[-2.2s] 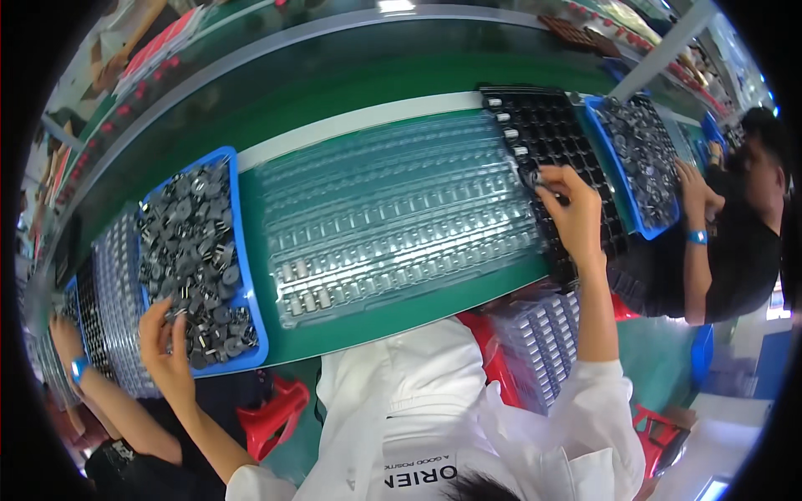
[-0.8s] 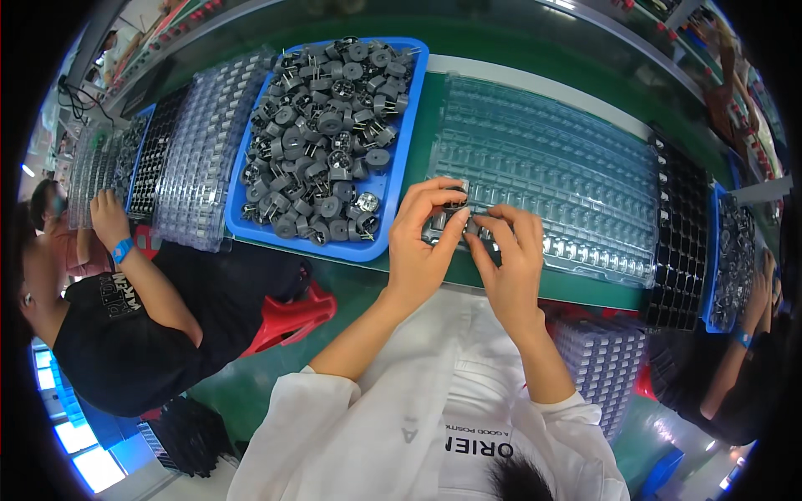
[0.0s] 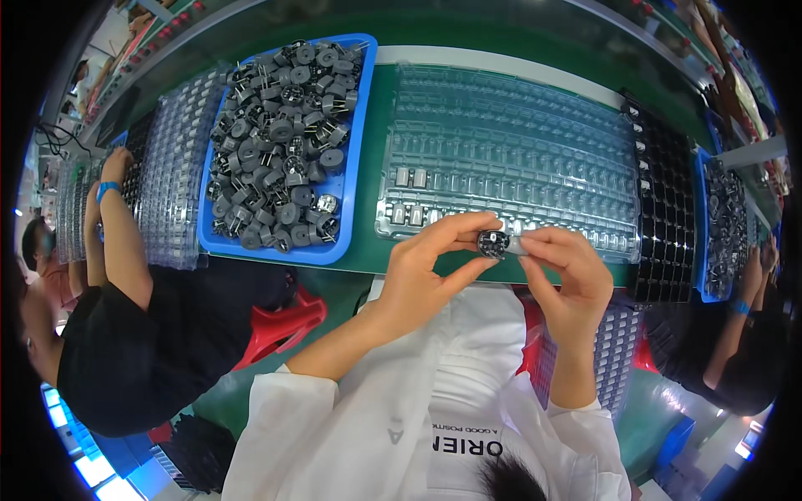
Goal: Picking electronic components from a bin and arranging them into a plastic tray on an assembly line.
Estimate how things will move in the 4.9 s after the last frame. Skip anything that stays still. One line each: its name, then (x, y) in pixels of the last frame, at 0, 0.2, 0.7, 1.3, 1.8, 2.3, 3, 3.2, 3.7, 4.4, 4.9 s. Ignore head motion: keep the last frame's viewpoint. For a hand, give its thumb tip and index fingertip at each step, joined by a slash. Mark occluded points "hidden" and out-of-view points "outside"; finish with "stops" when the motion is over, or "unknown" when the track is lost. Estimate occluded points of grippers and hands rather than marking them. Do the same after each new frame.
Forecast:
round gray plug component: (493, 243) (498, 249) (496, 248) (549, 256) (651, 209) hidden hidden hidden hidden hidden hidden
round gray plug component: hidden hidden hidden hidden (287, 179) (405, 214) (419, 208) (426, 205) (458, 207) (475, 231) (470, 238)
small silver metal insert: (515, 244) (507, 250) (504, 249) (551, 256) (645, 208) hidden hidden hidden hidden hidden hidden
small silver metal insert: hidden hidden hidden hidden hidden hidden hidden hidden (487, 201) (483, 230) (477, 238)
left hand: (484, 263)/(489, 216) (488, 266)/(494, 217) (487, 266)/(497, 218) (303, 231)/(310, 201) (272, 194)/(276, 170) (404, 233)/(400, 219) (426, 225)/(419, 214) (423, 225)/(419, 212) (457, 226)/(455, 189) (472, 250)/(468, 187) (468, 256)/(468, 199)
right hand: (523, 263)/(525, 240) (519, 265)/(521, 250) (515, 263)/(516, 251) (550, 269)/(558, 251) (645, 219)/(649, 208) (498, 215)/(483, 190) (428, 183)/(429, 177) (445, 186)/(445, 174) (501, 215)/(501, 196) (503, 244)/(497, 229) (495, 253)/(487, 234)

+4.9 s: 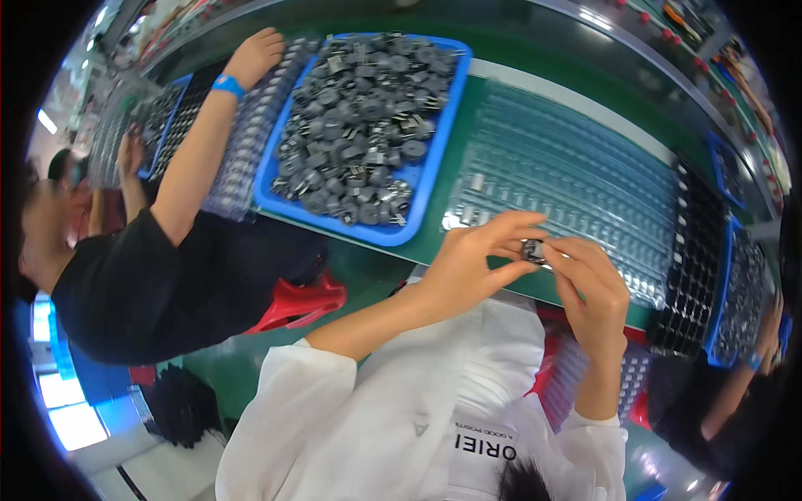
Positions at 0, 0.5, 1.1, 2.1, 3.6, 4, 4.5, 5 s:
round gray plug component: (533, 250) (603, 265) (678, 277) hidden hidden hidden (675, 273) (675, 273)
round gray plug component: hidden hidden (396, 195) hidden (541, 253) (536, 270) (659, 287) (669, 291)
small silver metal insert: (539, 252) (594, 266) hidden hidden hidden hidden hidden hidden
small silver metal insert: hidden hidden hidden hidden (549, 254) (540, 270) (659, 287) (667, 291)
left hand: (527, 266)/(538, 215) (367, 226)/(384, 200) (381, 215)/(396, 194) (421, 167)/(425, 151) (531, 271)/(549, 218) (471, 253)/(488, 218) (360, 215)/(364, 204) (366, 172)/(373, 168)
right hand: (550, 269)/(550, 250) (595, 281)/(607, 266) (673, 290)/(676, 277) (519, 227)/(520, 215) (560, 270)/(561, 257) (542, 289)/(551, 269) (654, 301)/(666, 288) (667, 304)/(672, 294)

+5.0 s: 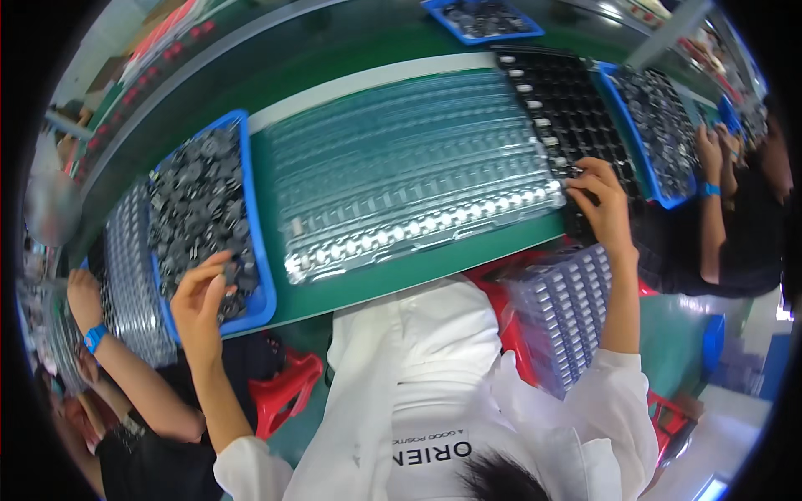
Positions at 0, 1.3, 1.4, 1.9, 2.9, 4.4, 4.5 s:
round gray plug component: (231, 269) (354, 253) (378, 252) (393, 259) (428, 264) (572, 211) (572, 211)
small silver metal insert: hidden (392, 233) (405, 245) (402, 257) (433, 263) hidden hidden
left hand: (219, 277)/(222, 270) (360, 275)/(352, 248) (379, 272)/(367, 234) (398, 275)/(377, 226) (276, 286)/(276, 261) (294, 257)/(287, 243) (292, 246)/(284, 234)
right hand: (577, 194)/(575, 182) (399, 236)/(386, 222) (421, 253)/(411, 239) (423, 263)/(412, 253) (438, 280)/(434, 261) (308, 270)/(311, 260) (302, 273)/(309, 262)

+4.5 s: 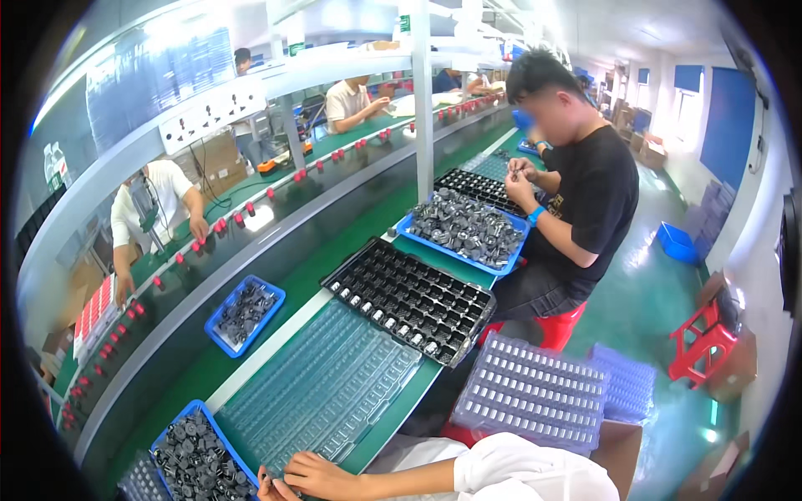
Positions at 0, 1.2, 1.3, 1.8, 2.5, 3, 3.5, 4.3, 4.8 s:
round gray plug component: (273, 476) (320, 448) (317, 449) (317, 426) (320, 439) (334, 437) (325, 438) (409, 345) (462, 322)
small silver metal insert: hidden (322, 442) (321, 442) hidden hidden (329, 435) (319, 439) (409, 343) (463, 320)
small blue plastic tray: (244, 314) (244, 314) (244, 314) (244, 314) (244, 314) (244, 314) (244, 314) (189, 363) (189, 341)
left hand: (277, 479)/(268, 475) (324, 460)/(320, 453) (323, 460)/(319, 453) (316, 435)/(307, 423) (324, 454)/(305, 435) (343, 447)/(309, 418) (335, 448)/(303, 418) (187, 392)/(188, 391) (183, 378)/(183, 371)
right hand: (296, 495)/(295, 486) (337, 445)/(326, 440) (333, 444)/(324, 440) (333, 422)/(329, 418) (340, 431)/(329, 423) (351, 430)/(338, 427) (348, 438)/(331, 430) (416, 357)/(412, 343) (468, 331)/(467, 318)

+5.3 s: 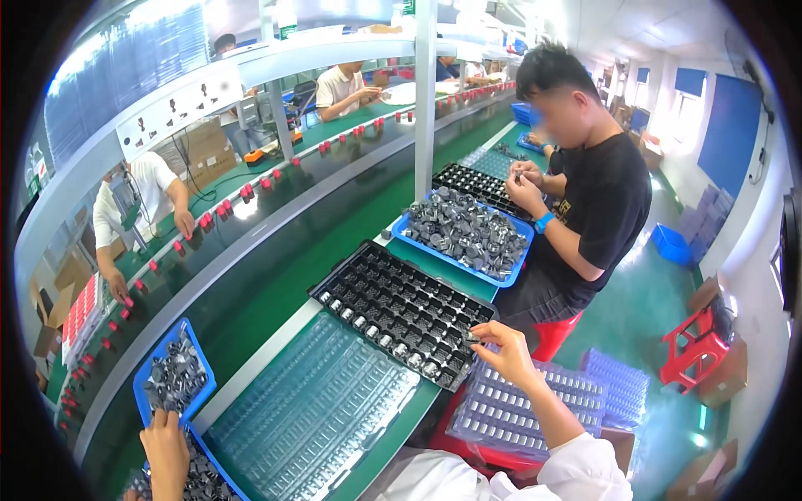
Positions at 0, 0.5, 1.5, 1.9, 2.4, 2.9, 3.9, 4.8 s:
round gray plug component: (472, 337) (473, 317) (436, 351) hidden hidden hidden hidden hidden
small silver metal insert: (472, 337) (473, 317) hidden hidden hidden hidden hidden hidden
small blue plastic tray: (174, 376) (199, 391) (233, 431) (242, 430) (263, 428) (217, 474) (167, 451) (238, 304)
left hand: (178, 431)/(174, 426) (197, 457)/(195, 450) outside/(235, 497) (260, 497)/(256, 482) outside/(274, 494) outside (250, 500)/outside outside
right hand: (475, 347)/(476, 334) (479, 327)/(478, 315) (450, 356)/(443, 350) (378, 439)/(351, 409) (290, 407)/(278, 407) (175, 481)/(194, 463) (143, 454)/(130, 427) (247, 297)/(252, 298)

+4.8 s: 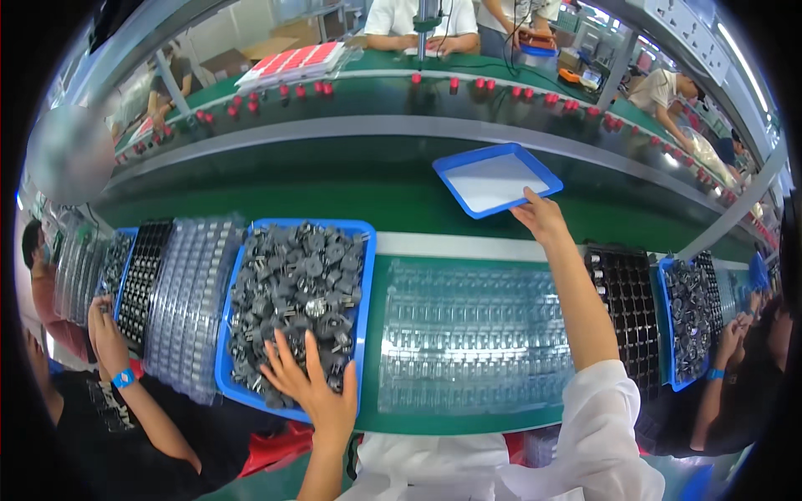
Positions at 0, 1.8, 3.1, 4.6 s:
small blue plastic tray: (497, 179) (581, 124) hidden hidden
clear plastic tray of silver inserts: (570, 461) (570, 461) (563, 470) (596, 465)
left hand: (347, 363)/(305, 334) (321, 302)/(315, 282) (523, 439)/(547, 421) (572, 436)/(588, 407)
right hand: (522, 184)/(519, 188) (713, 443)/(708, 439) outside outside

